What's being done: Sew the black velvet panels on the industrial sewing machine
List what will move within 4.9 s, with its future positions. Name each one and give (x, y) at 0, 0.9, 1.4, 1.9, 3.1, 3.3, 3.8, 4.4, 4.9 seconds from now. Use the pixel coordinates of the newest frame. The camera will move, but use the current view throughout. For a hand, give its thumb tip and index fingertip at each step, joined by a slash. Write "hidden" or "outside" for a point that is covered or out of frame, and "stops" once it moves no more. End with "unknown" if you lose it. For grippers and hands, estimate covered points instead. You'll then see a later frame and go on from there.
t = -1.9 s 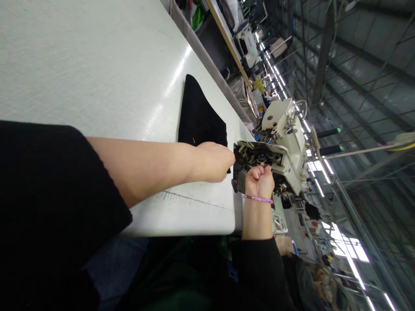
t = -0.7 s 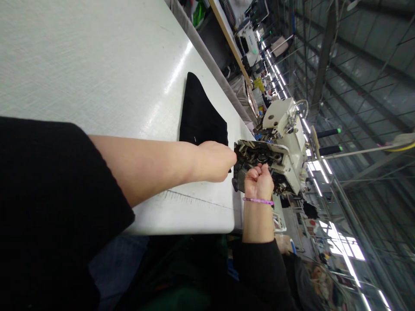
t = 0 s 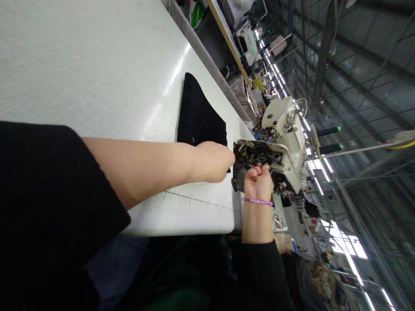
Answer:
metal tweezers: (263, 166) (249, 180) (263, 173) (262, 175) (262, 163) (263, 163) (264, 162) (260, 164) (260, 164)
right hand: (267, 162)/(263, 166) (250, 180)/(254, 179) (266, 172)/(263, 173) (259, 175)/(260, 175) (268, 158)/(264, 158) (270, 156)/(265, 155) (271, 157)/(267, 156) (264, 163)/(262, 169) (263, 161)/(259, 167)

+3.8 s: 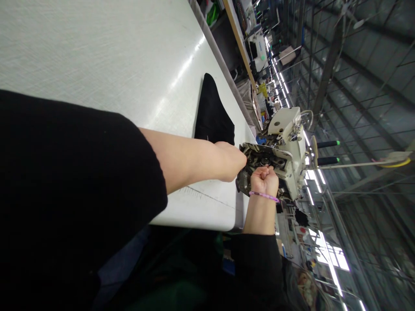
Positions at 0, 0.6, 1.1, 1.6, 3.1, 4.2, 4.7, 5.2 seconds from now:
metal tweezers: (268, 167) (265, 168) (265, 168) (264, 167) (263, 170) (266, 170) (263, 175) (264, 170)
right hand: (276, 162)/(271, 161) (269, 168)/(267, 172) (268, 165)/(265, 171) (268, 165)/(264, 168) (267, 169)/(261, 172) (270, 167)/(266, 170) (264, 173)/(266, 178) (269, 163)/(264, 172)

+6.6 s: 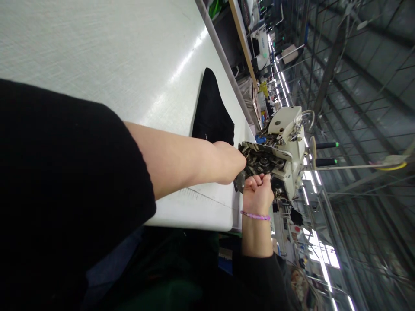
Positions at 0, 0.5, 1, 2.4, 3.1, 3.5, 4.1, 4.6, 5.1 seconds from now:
metal tweezers: (265, 175) (263, 171) (270, 173) (282, 181) (282, 182) (276, 179) (274, 179) (276, 180) (272, 177)
right hand: (270, 171)/(263, 176) (268, 166)/(259, 174) (275, 168)/(264, 175) (285, 179)/(277, 185) (285, 180)/(275, 184) (273, 179)/(263, 186) (271, 176)/(260, 180) (272, 181)/(261, 188) (274, 173)/(263, 178)

